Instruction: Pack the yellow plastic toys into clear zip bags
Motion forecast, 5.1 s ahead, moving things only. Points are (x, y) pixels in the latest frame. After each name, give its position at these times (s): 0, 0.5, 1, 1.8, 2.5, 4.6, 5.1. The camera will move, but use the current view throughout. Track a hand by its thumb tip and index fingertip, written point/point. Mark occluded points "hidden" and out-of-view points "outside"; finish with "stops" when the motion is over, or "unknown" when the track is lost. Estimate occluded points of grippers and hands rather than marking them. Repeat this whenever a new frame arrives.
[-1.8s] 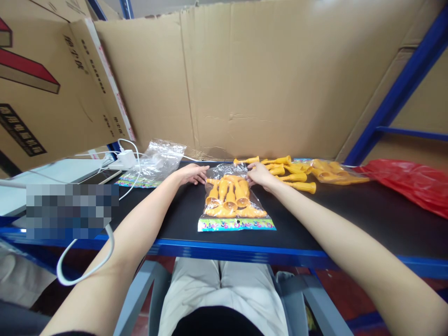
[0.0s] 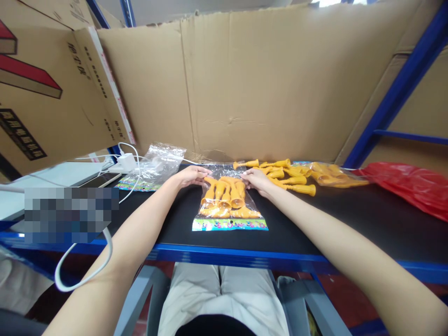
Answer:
left hand: (209, 175)/(211, 173) (203, 175)/(207, 172) (199, 175)/(203, 179) (201, 176)/(203, 179) (209, 170)/(213, 172) (195, 175)/(201, 179) (198, 176)/(203, 180)
right hand: (241, 176)/(243, 176) (243, 175)/(241, 173) (249, 178)/(244, 182) (245, 183)/(242, 188) (243, 162)/(246, 166) unknown

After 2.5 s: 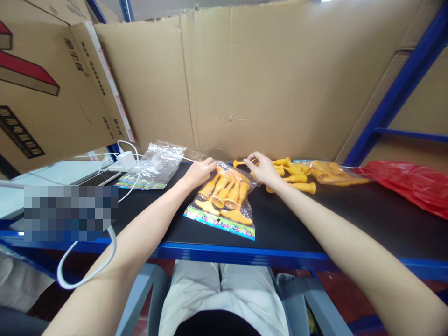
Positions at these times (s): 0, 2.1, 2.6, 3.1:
left hand: (210, 168)/(214, 170) (196, 173)/(201, 177) (198, 174)/(203, 179) (199, 175)/(204, 179)

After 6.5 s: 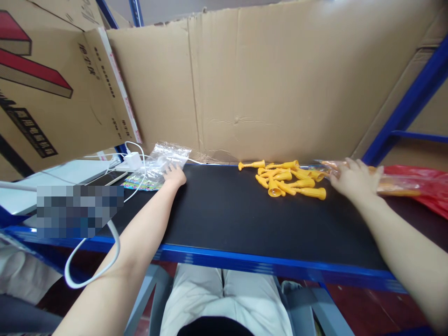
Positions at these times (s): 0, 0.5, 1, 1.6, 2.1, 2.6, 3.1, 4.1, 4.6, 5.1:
clear zip bag with colorful header: (162, 167) (167, 161) (210, 160) (216, 175) (213, 173) (210, 173) (208, 172) (203, 176) (202, 176) (209, 174)
yellow plastic toy horn: hidden hidden hidden hidden hidden (241, 181) (246, 180) (245, 171) (247, 180) (240, 178)
left hand: (183, 177)/(178, 165) (183, 168)/(181, 156) (210, 178)/(224, 167) (209, 184)/(220, 187) (213, 181)/(214, 183) (221, 184)/(216, 180) (219, 184)/(212, 181) (230, 189)/(216, 191) (225, 189)/(216, 191) (226, 183)/(223, 185)
right hand: (331, 170)/(334, 165) (300, 172)/(295, 169) (286, 183)/(282, 184) (281, 187)/(277, 182) (279, 173)/(275, 165) (232, 171)/(230, 172) (254, 187)/(253, 183) (253, 176)/(252, 174) (255, 185)/(253, 182) (248, 183)/(245, 179)

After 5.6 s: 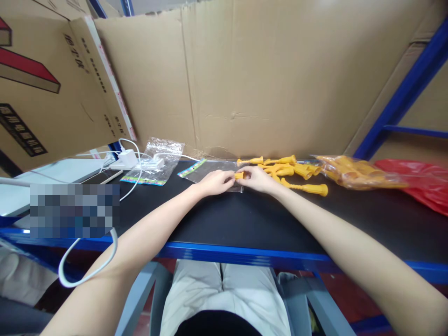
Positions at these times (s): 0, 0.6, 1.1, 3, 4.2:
clear zip bag with colorful header: (211, 174) (222, 175) (235, 179) (217, 175) hidden
yellow plastic toy horn: (237, 175) (233, 178) (233, 176) (207, 178) hidden
left hand: (234, 180)/(232, 185) (196, 170)/(190, 167) (208, 177)/(212, 173) (208, 170)/(207, 168) unknown
right hand: (238, 181)/(236, 176) (243, 183)/(246, 182) (242, 182)/(240, 181) (265, 183)/(265, 181) (283, 178)/(281, 178)

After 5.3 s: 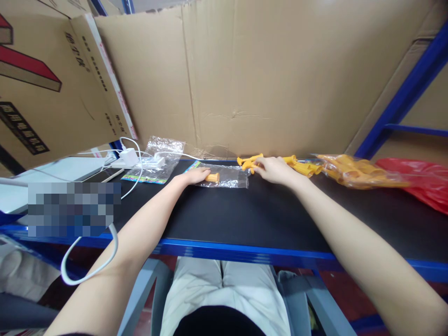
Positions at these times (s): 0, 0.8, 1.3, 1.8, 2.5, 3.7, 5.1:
clear zip bag with colorful header: (218, 176) (223, 180) (223, 179) (227, 182) (225, 180) (228, 183) (227, 180)
yellow plastic toy horn: (210, 177) (215, 182) (213, 181) (218, 183) (215, 181) (222, 185) (215, 183)
yellow plastic toy horn: (251, 165) (247, 181) (245, 181) (237, 178) (230, 175) (236, 176) (223, 170)
left hand: (210, 170)/(210, 170) (218, 174)/(218, 171) (215, 173)/(216, 169) (221, 174)/(221, 170) (218, 172)/(216, 169) (226, 176)/(228, 170) (219, 172)/(219, 169)
right hand: (255, 168)/(256, 168) (250, 185)/(255, 188) (249, 186)/(253, 189) (241, 180)/(241, 180) (239, 185)/(232, 170) (239, 179)/(235, 175) (245, 191)/(232, 190)

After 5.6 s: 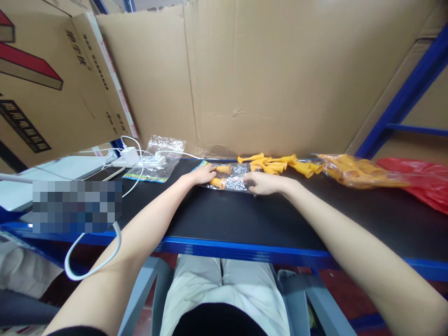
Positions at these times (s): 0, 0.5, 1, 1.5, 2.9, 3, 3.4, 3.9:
clear zip bag with colorful header: (225, 176) (221, 180) (217, 175) (213, 173) (220, 185) (220, 185) (222, 186) (225, 186)
yellow plastic toy horn: (216, 182) (211, 185) (206, 181) (202, 180) (205, 188) (205, 188) (207, 189) (209, 190)
yellow plastic toy horn: (221, 169) (221, 171) (214, 168) (209, 167) (217, 175) (218, 175) (220, 175) (221, 177)
yellow plastic toy horn: (270, 170) (270, 170) (256, 168) (256, 180) (242, 174) stops
left hand: (216, 172)/(218, 170) (215, 168)/(213, 175) (209, 168)/(210, 169) (204, 167)/(205, 168) (213, 168)/(211, 174) (213, 170)/(212, 176) (216, 170)/(215, 174) (215, 171)/(216, 176)
right hand: (252, 189)/(244, 190) (230, 187)/(226, 191) (255, 167)/(251, 167) (252, 169)/(255, 178) (247, 175)/(248, 176) stops

